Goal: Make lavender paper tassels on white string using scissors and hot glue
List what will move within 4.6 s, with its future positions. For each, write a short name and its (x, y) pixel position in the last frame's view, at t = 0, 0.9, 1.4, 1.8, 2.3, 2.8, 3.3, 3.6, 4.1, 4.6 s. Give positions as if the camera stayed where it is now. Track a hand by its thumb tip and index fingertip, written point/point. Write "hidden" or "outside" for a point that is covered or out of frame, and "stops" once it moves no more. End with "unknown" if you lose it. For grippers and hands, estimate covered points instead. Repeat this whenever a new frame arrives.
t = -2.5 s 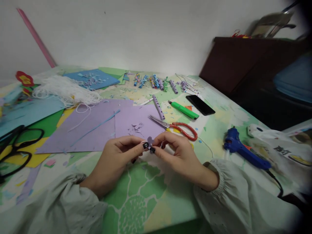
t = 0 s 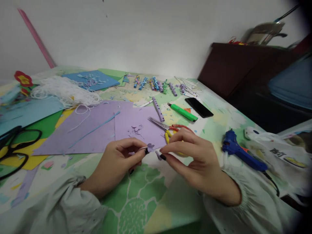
lavender paper flower on white string: (150, 147) (151, 153) (153, 152) (152, 153) (153, 153) (152, 154) (150, 149) (151, 149) (151, 152) (151, 153)
blue hot glue gun: (240, 150) (235, 146) (217, 167) (200, 169) (198, 170) (203, 171) (224, 134) (222, 141) stops
left hand: (149, 151)/(148, 153) (148, 153)/(151, 157) (149, 155)/(151, 159) (148, 156)/(151, 160) (148, 156)/(151, 162) (148, 156)/(150, 162) (150, 153)/(149, 154) (149, 154)/(149, 156) stops
right hand: (168, 153)/(161, 155) (239, 152)/(239, 153) (208, 181)/(200, 169) (195, 185)/(190, 162) (195, 186)/(186, 166) (198, 185)/(191, 166) (223, 141)/(226, 139) (213, 145)/(211, 142) (152, 157)/(152, 154) (150, 159)/(153, 155)

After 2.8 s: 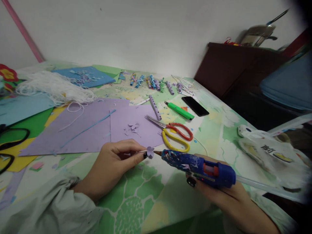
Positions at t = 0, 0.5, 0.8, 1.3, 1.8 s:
blue hot glue gun: (200, 168) (219, 132) (218, 138) stops
left hand: (146, 154)/(147, 160) (147, 151)/(147, 152) (147, 152)/(146, 155) stops
right hand: (195, 182)/(188, 163) (218, 139)/(221, 137) (209, 142)/(207, 139) (150, 155)/(150, 152) (148, 157)/(151, 153)

